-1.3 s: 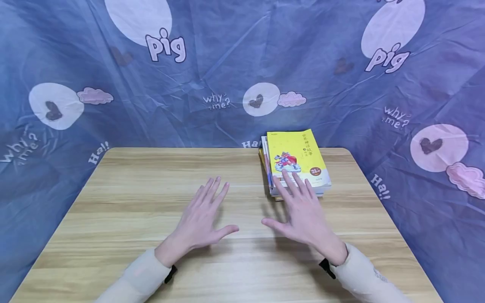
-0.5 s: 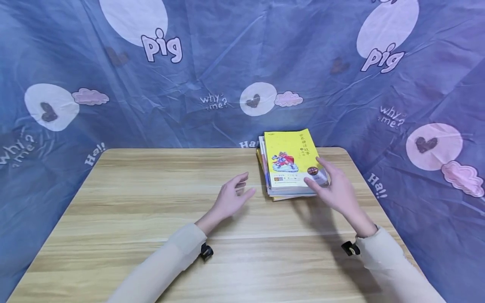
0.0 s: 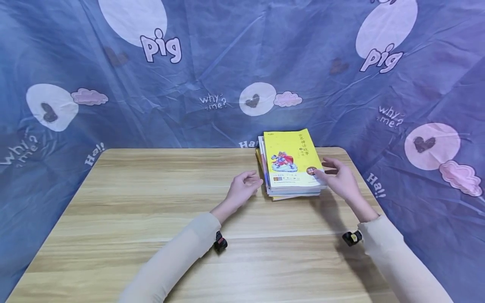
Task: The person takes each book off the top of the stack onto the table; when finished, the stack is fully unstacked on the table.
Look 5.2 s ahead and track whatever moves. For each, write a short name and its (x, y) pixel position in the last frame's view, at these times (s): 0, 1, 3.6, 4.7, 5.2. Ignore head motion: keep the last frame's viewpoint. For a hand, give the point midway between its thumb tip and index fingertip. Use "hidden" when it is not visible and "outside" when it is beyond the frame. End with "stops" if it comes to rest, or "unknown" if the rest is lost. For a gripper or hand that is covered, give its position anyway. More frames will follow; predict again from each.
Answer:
yellow book with colorful mythical figure: (293, 158) (293, 159) hidden (334, 169) (331, 158)

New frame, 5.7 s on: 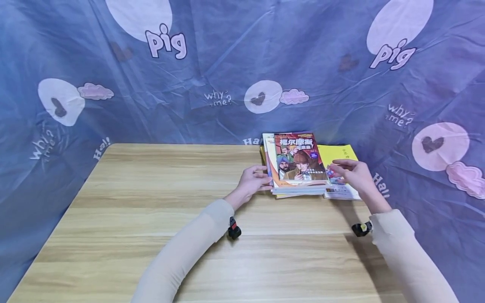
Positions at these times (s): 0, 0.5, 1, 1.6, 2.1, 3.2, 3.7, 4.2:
dark red Sherlock Holmes book: (299, 157) (300, 158) (301, 159) (310, 164) (326, 173) (372, 224) hidden hidden
right hand: (339, 163) (327, 162) (328, 164) (337, 170) (358, 180) (411, 235) unknown

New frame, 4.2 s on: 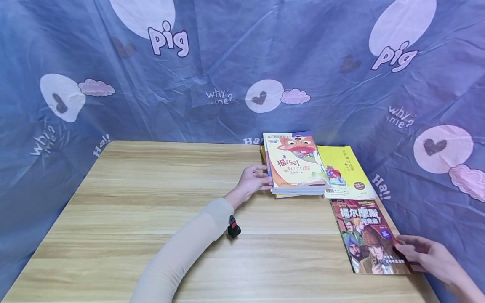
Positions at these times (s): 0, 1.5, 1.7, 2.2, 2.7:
cream book with orange cat: (295, 161) (295, 161) (296, 162) (297, 162) (307, 170)

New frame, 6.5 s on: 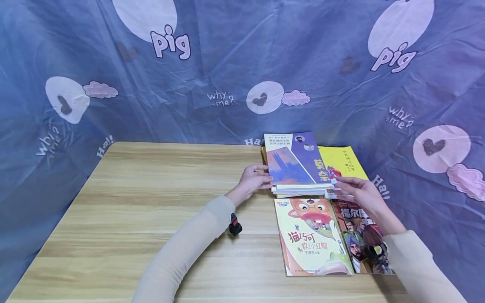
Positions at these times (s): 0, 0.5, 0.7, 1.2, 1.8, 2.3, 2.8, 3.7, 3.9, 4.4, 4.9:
purple Monet art book: (296, 159) (296, 159) (296, 159) (286, 164) (264, 167) (242, 171) (238, 174) (241, 169) (241, 168) (238, 164) (238, 164)
left hand: (276, 174) (277, 175) (276, 176) (264, 176) (237, 178) (215, 184) (211, 185) (217, 180) (216, 181) (224, 174) (257, 173)
right hand: (344, 183) (334, 171) stops

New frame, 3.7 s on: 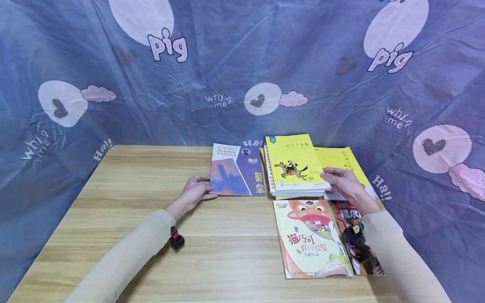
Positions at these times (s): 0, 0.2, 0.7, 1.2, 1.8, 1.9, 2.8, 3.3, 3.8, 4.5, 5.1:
yellow book with horse cartoon: (296, 162) (296, 162) (296, 162) (296, 162) (296, 162) (296, 162) (295, 161) (291, 162) (290, 162) (279, 163) (256, 172)
left hand: (215, 182) (215, 183) (223, 176) (256, 175) (274, 173) (275, 173) (277, 174) (273, 175) (271, 175) (260, 173) (236, 184)

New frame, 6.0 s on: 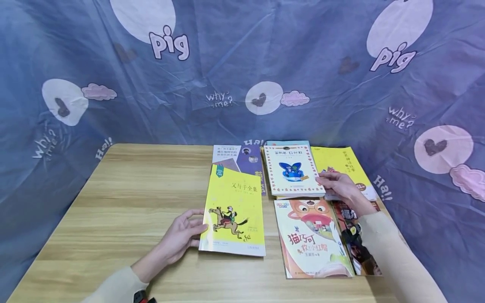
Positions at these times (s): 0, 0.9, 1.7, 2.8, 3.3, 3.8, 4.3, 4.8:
yellow book with horse cartoon: (234, 210) (242, 238) (246, 240) stops
left hand: (211, 221) (218, 254) (220, 258) (235, 203) (259, 179) (271, 178) (277, 180) (275, 179)

